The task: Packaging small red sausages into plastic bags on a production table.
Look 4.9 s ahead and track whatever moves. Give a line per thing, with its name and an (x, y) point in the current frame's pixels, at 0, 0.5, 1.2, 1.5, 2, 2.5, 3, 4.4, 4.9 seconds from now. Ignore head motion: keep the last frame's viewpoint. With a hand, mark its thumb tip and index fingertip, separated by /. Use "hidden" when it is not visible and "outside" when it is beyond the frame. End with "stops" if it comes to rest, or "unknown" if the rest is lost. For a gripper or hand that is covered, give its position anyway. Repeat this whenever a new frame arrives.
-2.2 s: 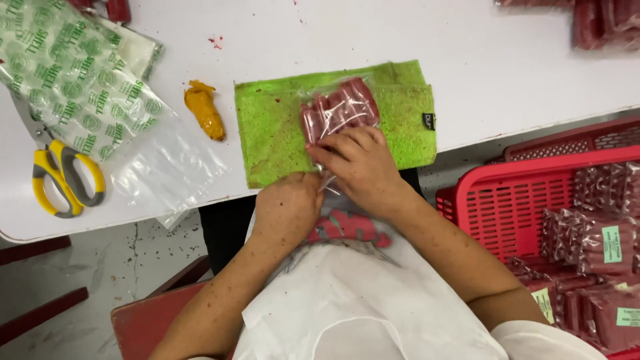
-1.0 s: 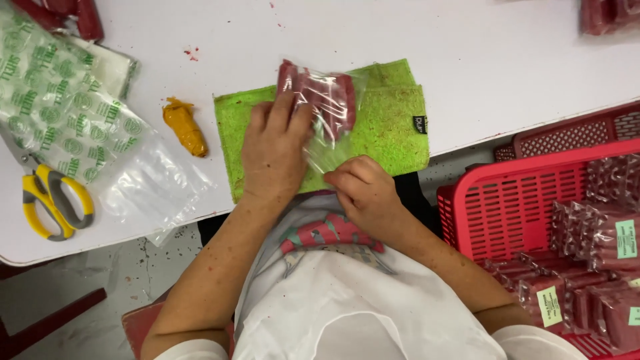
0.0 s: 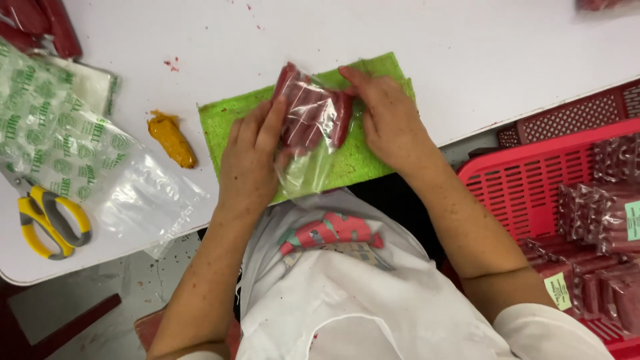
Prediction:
clear bag of red sausages: (312, 122) (302, 120) (293, 123) (304, 118) (305, 121) (314, 108) (327, 93) (319, 89) (319, 85)
left hand: (297, 152)/(279, 101) (263, 157)/(219, 111) (262, 136)/(214, 95) (274, 122)/(227, 78) (251, 118)/(226, 78) (251, 143)/(246, 112) (309, 121)/(289, 75) (302, 115)/(241, 62) (320, 114)/(261, 49)
right hand: (372, 102)/(348, 69) (383, 105)/(362, 67) (332, 167)/(317, 64) (344, 163)/(316, 56) (328, 176)/(278, 85) (373, 71)/(357, 45) (369, 81)/(339, 48) (337, 154)/(317, 73) (328, 149)/(325, 60)

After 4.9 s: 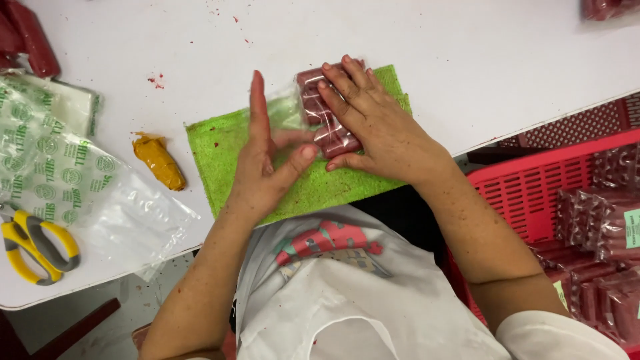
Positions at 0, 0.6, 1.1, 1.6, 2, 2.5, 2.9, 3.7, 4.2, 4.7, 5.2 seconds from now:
clear bag of red sausages: (315, 112) (329, 118) (315, 117) (319, 123) (323, 123) (320, 125) (324, 125) (331, 113) (322, 120) (329, 122) (322, 126)
left hand: (316, 146)/(253, 77) (311, 133)/(263, 79) (304, 152)/(234, 86) (268, 111)/(202, 71) (267, 94)/(232, 64) (268, 112)/(237, 61) (292, 85)/(233, 43) (303, 79)/(227, 40) (238, 108)/(249, 79) (301, 76)/(310, 74) (218, 76)/(215, 83)
right hand: (325, 173)/(321, 86) (348, 163)/(348, 58) (326, 187)/(306, 86) (339, 170)/(331, 65) (337, 176)/(336, 72) (341, 190)/(326, 101) (335, 189)/(327, 103) (324, 183)/(329, 102) (326, 183)/(330, 105) (332, 177)/(331, 103) (334, 178)/(331, 105)

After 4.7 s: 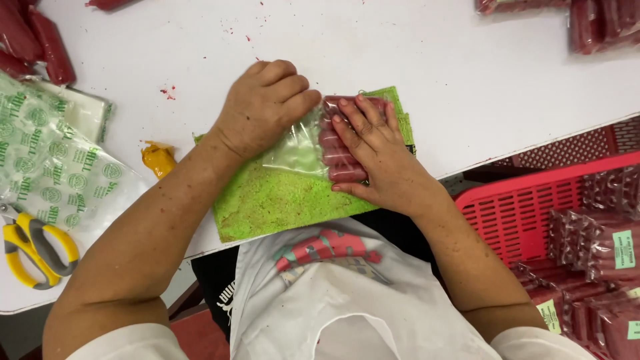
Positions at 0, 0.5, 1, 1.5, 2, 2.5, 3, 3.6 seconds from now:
clear bag of red sausages: (328, 135) (323, 141) (324, 139) (321, 140) stops
left hand: (305, 92)/(313, 91) (226, 89)/(223, 96) (306, 90)/(305, 95) (307, 107)/(309, 96) (206, 112)/(208, 91) (297, 96)/(289, 100) (203, 143)/(195, 144) (256, 227)/(236, 236)
right hand: (331, 189)/(333, 119) (332, 190)/(333, 121) (331, 189)/(332, 120) (332, 191)/(330, 124) (332, 189)/(329, 125) (332, 189)/(330, 123) (333, 190)/(333, 125) outside

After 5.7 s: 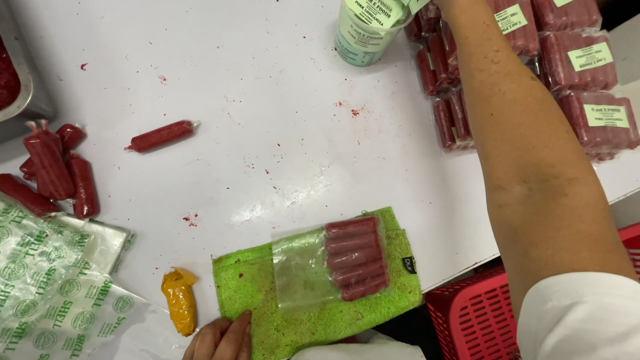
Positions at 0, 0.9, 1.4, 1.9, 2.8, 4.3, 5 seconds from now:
pale green paper label: hidden hidden (342, 280) (308, 272) (323, 257) (356, 258) (354, 256)
left hand: (244, 324)/(246, 312) (250, 328)/(248, 315) (324, 295)/(316, 284) (295, 279)/(293, 284) (313, 260)/(309, 264) (314, 279)/(302, 279) (324, 294)/(303, 279)

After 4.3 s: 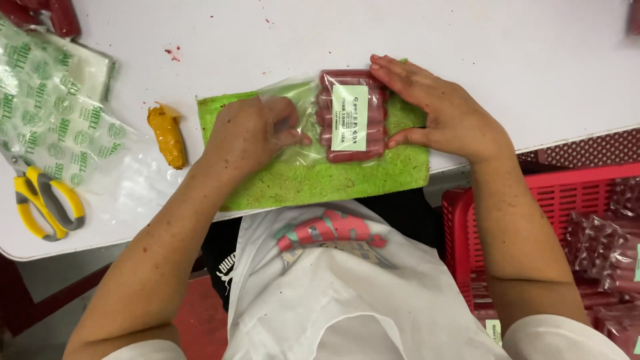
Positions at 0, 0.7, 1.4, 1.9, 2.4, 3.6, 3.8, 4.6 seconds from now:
clear bag of red sausages: (332, 117) (331, 117) (328, 121) (333, 121) (331, 121) (345, 110) (346, 119) (366, 142)
pale green paper label: (349, 118) (349, 118) (351, 120) (354, 120) (352, 120) (368, 105) (370, 114) hidden
left hand: (301, 139)/(286, 136) (306, 154)/(288, 136) (278, 144)/(273, 138) (333, 164)/(282, 146) (303, 144)/(304, 133) (312, 172)/(309, 154) (305, 170)/(304, 165) (357, 199)/(337, 143)
right hand: (388, 149)/(371, 69) (381, 166)/(380, 60) (395, 154)/(409, 44) (354, 183)/(351, 80) (348, 181)/(349, 77) (333, 63)/(321, 46) (317, 83)/(307, 73) (411, 143)/(458, 81)

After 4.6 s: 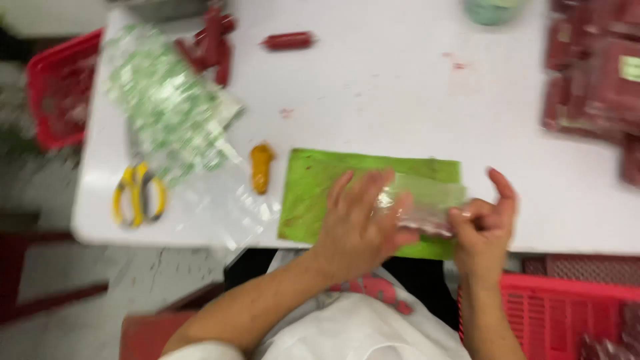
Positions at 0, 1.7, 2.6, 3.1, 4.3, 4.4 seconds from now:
empty clear plastic bag: hidden (228, 219) (391, 220) (415, 191) (428, 171) (432, 175)
small red sausage: hidden hidden hidden (195, 25) (343, 108) (343, 108)
left hand: (414, 239)/(407, 195) (285, 223)/(296, 210) (327, 281)/(342, 214) (230, 47)/(224, 7) (288, 51)/(301, 44) (299, 58)/(312, 39)

